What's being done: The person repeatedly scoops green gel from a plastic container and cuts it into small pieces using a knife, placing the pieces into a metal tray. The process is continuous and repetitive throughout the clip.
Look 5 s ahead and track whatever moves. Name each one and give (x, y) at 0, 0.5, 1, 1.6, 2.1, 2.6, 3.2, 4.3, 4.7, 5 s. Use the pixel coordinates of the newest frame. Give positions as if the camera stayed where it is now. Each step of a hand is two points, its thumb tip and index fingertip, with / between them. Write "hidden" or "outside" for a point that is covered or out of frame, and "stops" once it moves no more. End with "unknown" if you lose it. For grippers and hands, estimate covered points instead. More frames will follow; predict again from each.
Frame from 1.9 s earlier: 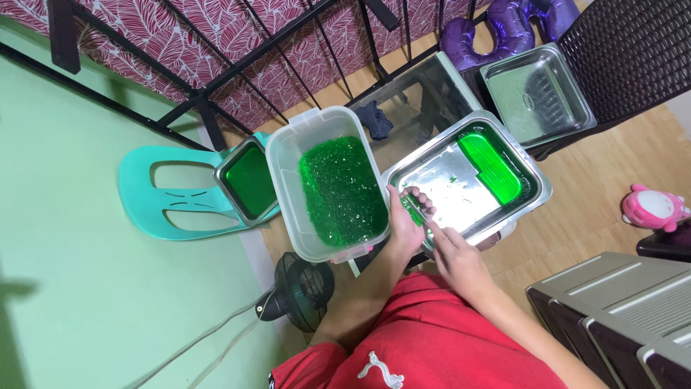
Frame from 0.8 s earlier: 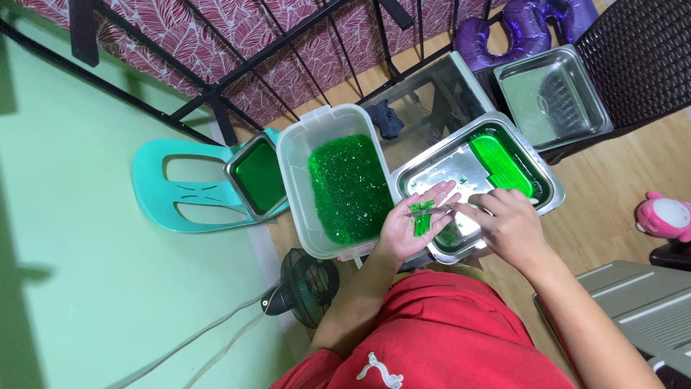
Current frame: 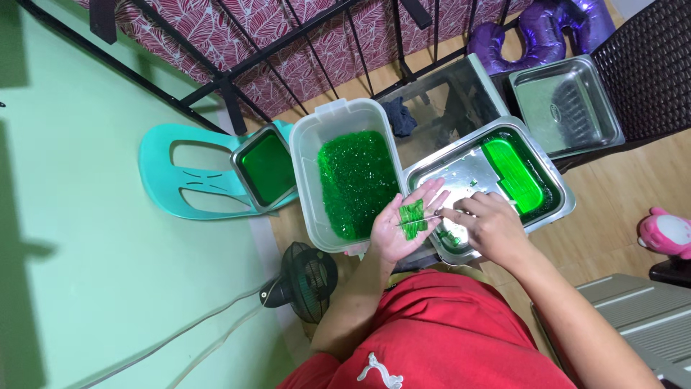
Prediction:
small knife: (432, 217) (414, 217) (399, 210) (540, 202) (577, 238) (548, 224) (509, 231) (511, 228) (508, 226) (493, 220)
green gel piece: (412, 219) (393, 216) (371, 205) hidden hidden hidden hidden hidden hidden hidden
green gel piece: hidden hidden hidden hidden hidden hidden hidden hidden (451, 217) (467, 199)
left hand: (400, 193)/(433, 179) (368, 188)/(410, 175) (366, 184)/(374, 165) (467, 201)/(480, 196) (496, 205)/(500, 199) (462, 224)/(470, 218) (445, 230)/(451, 225) (472, 239)/(475, 232) (462, 211)/(468, 197) (458, 187)/(473, 176)
right hand: (467, 226)/(440, 211) (448, 223)/(417, 209) (424, 216)/(402, 206) (545, 211)/(546, 200) (580, 251)/(581, 239) (552, 233)/(552, 221) (515, 242)/(515, 230) (516, 240)/(516, 228) (514, 237)/(514, 226) (496, 244)/(501, 223)

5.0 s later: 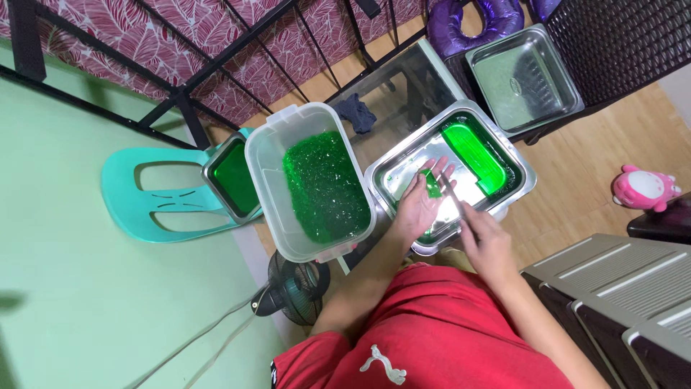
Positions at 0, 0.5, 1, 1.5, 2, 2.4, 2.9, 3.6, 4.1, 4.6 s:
small knife: (457, 202) (438, 200) (434, 200) (441, 192) (418, 197) (391, 206) (359, 212) (499, 185) (556, 214) (526, 191)
green gel piece: (431, 184) (425, 189) (424, 190) (421, 198) (398, 199) (373, 200) (340, 203) hidden hidden hidden
left hand: (420, 173)/(434, 160) (416, 182)/(428, 164) (415, 182)/(426, 166) (398, 177)/(433, 171) (354, 181)/(405, 169) (326, 186)/(378, 169) (291, 200)/(337, 173) (437, 198)/(449, 192) (478, 203)/(485, 190) (478, 197)/(487, 193)
right hand: (462, 225)/(464, 204) (442, 229)/(440, 201) (438, 228)/(435, 202) (477, 215)/(453, 191) (448, 216)/(426, 194) (428, 223)/(400, 202) (389, 222)/(364, 209) (505, 198)/(505, 184) (556, 226)/(558, 211) (528, 201)/(527, 188)

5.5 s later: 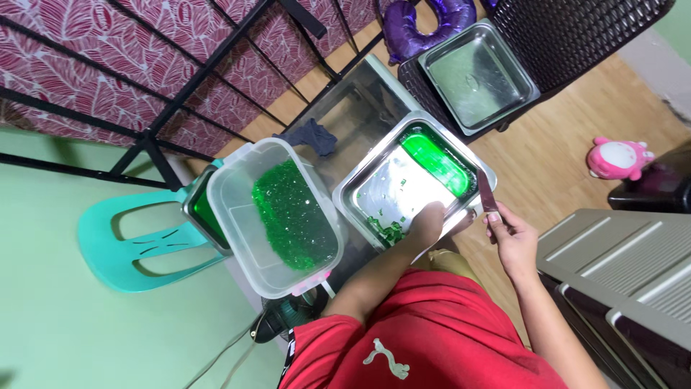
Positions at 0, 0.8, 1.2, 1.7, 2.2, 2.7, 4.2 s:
small knife: (489, 204) (394, 215) (390, 216) (387, 223) (382, 217) (369, 224) (368, 221)
green gel piece: hidden (385, 206) (385, 211) (379, 214) (367, 229) (356, 226) hidden
left hand: (446, 208)/(445, 209) (378, 204)/(383, 185) (376, 207)/(382, 191) (356, 204)/(376, 193) (325, 208)/(374, 201) (332, 212)/(363, 201) (300, 237)/(292, 212)
right hand: (491, 216)/(491, 202) (409, 243)/(400, 219) (405, 247)/(394, 219) (399, 247)/(387, 222) (424, 218)/(390, 210) (411, 228)/(376, 217) (398, 230)/(375, 219)

